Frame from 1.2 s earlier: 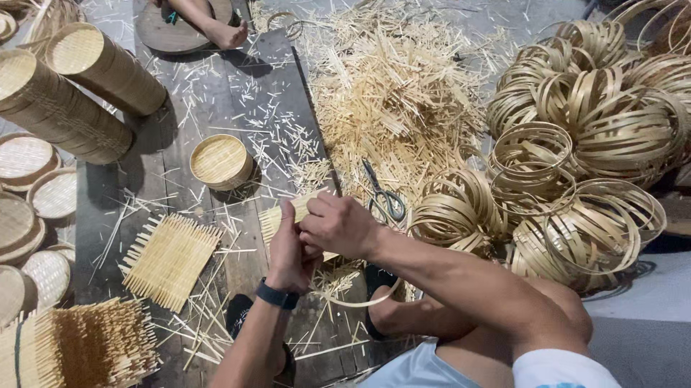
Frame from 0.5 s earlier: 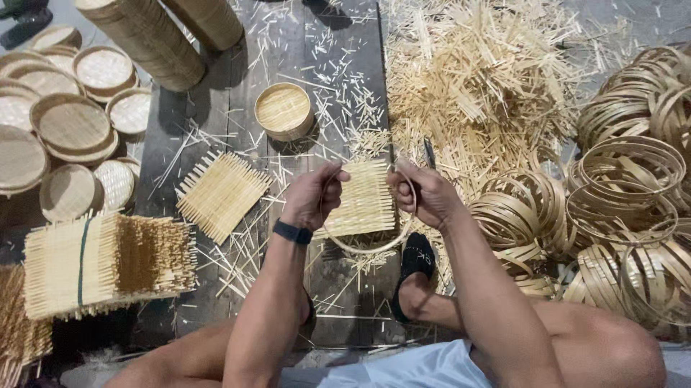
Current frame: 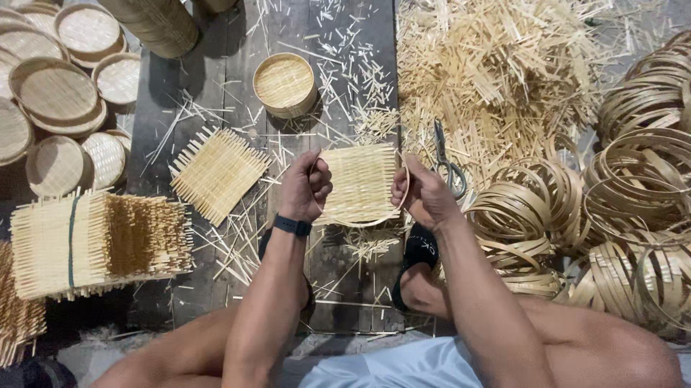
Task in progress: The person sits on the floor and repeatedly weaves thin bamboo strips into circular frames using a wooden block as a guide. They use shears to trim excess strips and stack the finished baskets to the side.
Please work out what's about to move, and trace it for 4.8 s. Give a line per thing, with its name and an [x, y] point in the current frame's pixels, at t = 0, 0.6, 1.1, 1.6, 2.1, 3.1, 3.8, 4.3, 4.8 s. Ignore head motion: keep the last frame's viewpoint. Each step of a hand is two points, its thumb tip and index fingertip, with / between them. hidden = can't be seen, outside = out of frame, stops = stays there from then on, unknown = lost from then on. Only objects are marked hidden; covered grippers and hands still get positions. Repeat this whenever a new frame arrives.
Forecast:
round wooden guide block: hidden hidden hidden hidden hidden hidden [366, 169] [353, 188] [360, 190]
metal shears: [445, 164] [445, 164] [445, 164] [445, 164] [445, 164] [445, 164] [445, 164] [440, 166] [438, 179]
left hand: [317, 151]/[318, 168] [327, 182]/[324, 177] [325, 188]/[321, 183] [328, 191]/[322, 186] [329, 192]/[323, 188] [350, 160]/[350, 166] [360, 177]/[356, 164] [365, 209]/[341, 184] [371, 213]/[371, 175]
right hand: [413, 155]/[404, 180] [391, 179]/[393, 174] [384, 180]/[388, 175] [384, 179]/[387, 174] [384, 181]/[389, 176] [358, 163]/[364, 171] [461, 161]/[479, 170] [427, 191]/[452, 178] [423, 198]/[426, 205]

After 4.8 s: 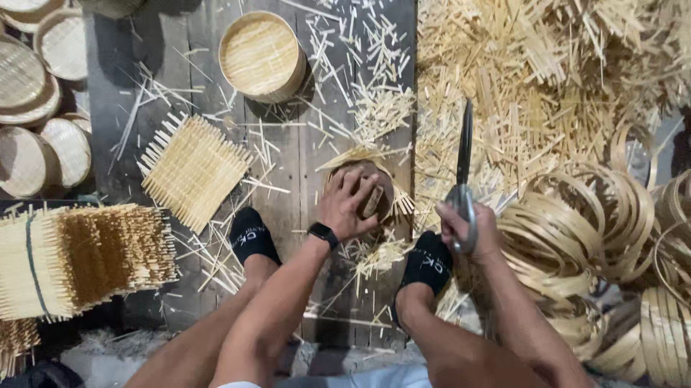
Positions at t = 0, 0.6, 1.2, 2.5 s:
metal shears: [462, 185] [431, 207] [418, 188] [424, 187]
left hand: [375, 218]/[375, 175] [374, 214]/[349, 170] [371, 220]/[363, 173] [363, 223]/[373, 177]
right hand: [441, 207]/[443, 212] [420, 221]/[448, 219] [435, 195]/[448, 194] [434, 198]/[450, 189]

